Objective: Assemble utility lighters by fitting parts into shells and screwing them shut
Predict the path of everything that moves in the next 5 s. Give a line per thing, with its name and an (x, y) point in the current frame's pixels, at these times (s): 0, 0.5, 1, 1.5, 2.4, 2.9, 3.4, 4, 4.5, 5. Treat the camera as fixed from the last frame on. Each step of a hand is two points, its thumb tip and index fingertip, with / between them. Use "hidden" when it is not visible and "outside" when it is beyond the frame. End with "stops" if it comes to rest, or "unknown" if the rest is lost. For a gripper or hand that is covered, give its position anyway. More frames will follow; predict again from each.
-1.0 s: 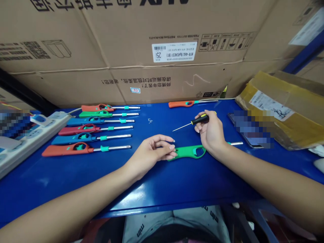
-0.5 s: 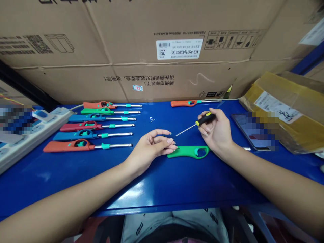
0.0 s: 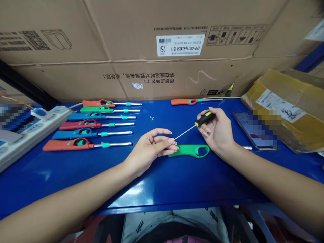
black and yellow screwdriver: (201, 121) (201, 121) (202, 120) (212, 113) (197, 131) (194, 135) (193, 134) (192, 134) (199, 137) (196, 134)
left hand: (177, 140)/(171, 134) (176, 140)/(171, 134) (177, 141)/(170, 134) (177, 151)/(176, 138) (184, 166)/(182, 153) stops
right hand: (209, 107)/(206, 114) (209, 108)/(206, 114) (213, 106)/(209, 112) (223, 92)/(220, 100) (196, 132)/(191, 115) (189, 140)/(186, 120) unknown

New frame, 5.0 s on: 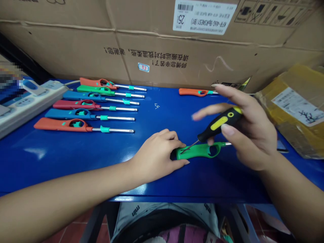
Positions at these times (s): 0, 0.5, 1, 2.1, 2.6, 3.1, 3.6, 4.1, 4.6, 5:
black and yellow screwdriver: (217, 126) (222, 137) (216, 131) (197, 135) (211, 135) (206, 135) (208, 135) (202, 137) (208, 138) (205, 136)
green utility lighter: (205, 151) (200, 152) (205, 151) (202, 153) (202, 155) (203, 151) (201, 155) (200, 153) (198, 157) (198, 155)
right hand: (216, 131)/(216, 92) (203, 152)/(213, 110) (219, 142)/(220, 102) (200, 144)/(177, 120) (197, 146)/(189, 127) (211, 142)/(186, 123) (200, 145)/(189, 123) (209, 144)/(184, 121) (198, 150)/(190, 130) (205, 147)/(185, 122)

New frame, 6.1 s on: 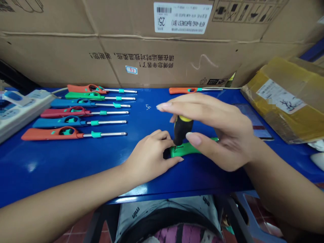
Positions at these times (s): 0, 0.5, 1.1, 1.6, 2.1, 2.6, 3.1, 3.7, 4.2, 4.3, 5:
black and yellow screwdriver: (182, 129) (184, 130) (182, 132) (183, 134) (179, 134) (182, 131) (180, 138) (183, 125) (185, 94) (182, 103) (167, 113)
green utility lighter: (190, 148) (191, 150) (190, 149) (193, 152) (192, 153) (185, 152) (186, 155) (191, 150) (194, 148) (194, 149) (191, 147)
left hand: (181, 157)/(177, 149) (181, 158)/(177, 149) (181, 157)/(177, 150) (180, 157)/(177, 150) (180, 157)/(178, 147) (179, 157)/(174, 151) (179, 157)/(176, 150) (178, 156)/(174, 149) (177, 159)/(177, 149) (177, 160)/(177, 149) (173, 155)/(176, 146)
right hand: (187, 137)/(164, 119) (182, 138)/(168, 122) (181, 144)/(165, 123) (185, 145)/(170, 128) (181, 148)/(166, 134) (179, 147)/(168, 128) (180, 157)/(167, 133) (182, 134)/(176, 108) (187, 95)/(195, 90) (180, 106)/(183, 101) (172, 118)/(164, 108)

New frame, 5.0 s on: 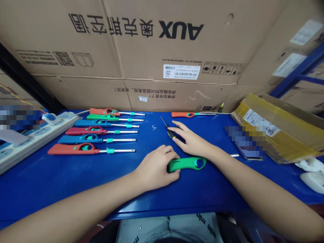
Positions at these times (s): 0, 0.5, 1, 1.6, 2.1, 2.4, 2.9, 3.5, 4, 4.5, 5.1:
green utility lighter: (192, 163) (186, 161) (178, 144) (177, 146) (176, 143) (176, 145) (176, 146) (187, 121) (194, 119) stops
left hand: (177, 170)/(179, 162) (177, 166)/(177, 159) (177, 151)/(173, 147) (177, 152)/(172, 151) (180, 148)/(174, 153) (181, 150)/(174, 155) (179, 150)/(171, 157) (184, 126)/(179, 119) (188, 119)/(187, 113) (166, 126)/(167, 124) (117, 150)/(122, 152)
right hand: (175, 138)/(168, 129) (192, 131)/(191, 136) (211, 133)/(207, 133) (192, 140)/(189, 141) (193, 137)/(189, 140) (193, 140)/(191, 144) (191, 143)/(189, 147) (182, 144)/(184, 148) (180, 146)/(188, 151) (181, 150)/(186, 152) (181, 153)/(186, 155)

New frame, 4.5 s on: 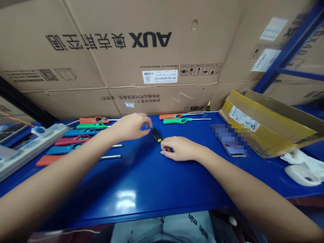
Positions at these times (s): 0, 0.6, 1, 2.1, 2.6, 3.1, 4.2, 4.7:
orange utility lighter: (50, 160) (58, 163) (89, 163) (121, 163) (126, 159) (127, 153) stops
metal nozzle tube with teal collar: (110, 157) (104, 158) (159, 159) (169, 158) (170, 153) (185, 147) (178, 148) (164, 151)
left hand: (148, 130)/(151, 128) (100, 158)/(107, 159) (155, 160)/(159, 156) (115, 167)/(127, 159) (152, 160)/(154, 157) (150, 157)/(152, 157) (151, 158)/(152, 158) (153, 159)/(155, 158)
right hand: (164, 153)/(168, 154) (164, 156)/(168, 157) (165, 162)/(163, 155) (184, 162)/(181, 155) (181, 154)/(184, 154) (196, 149)/(198, 149) (189, 149)/(192, 149) (177, 153)/(178, 153)

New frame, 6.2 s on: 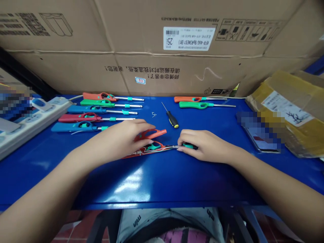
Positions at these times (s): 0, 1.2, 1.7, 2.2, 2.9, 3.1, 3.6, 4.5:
orange utility lighter: (148, 148) (157, 146) (158, 147) (159, 145) (159, 147) stops
orange lighter shell half: (149, 136) (141, 137) stops
left hand: (154, 141)/(157, 134) (172, 148)/(174, 145) (172, 148)/(173, 143) (170, 146)/(170, 145) (172, 148)/(173, 147) (173, 150)/(174, 144) (172, 148)/(174, 147) (172, 146)/(172, 146)
right hand: (180, 150)/(181, 149) (184, 147)/(184, 146) stops

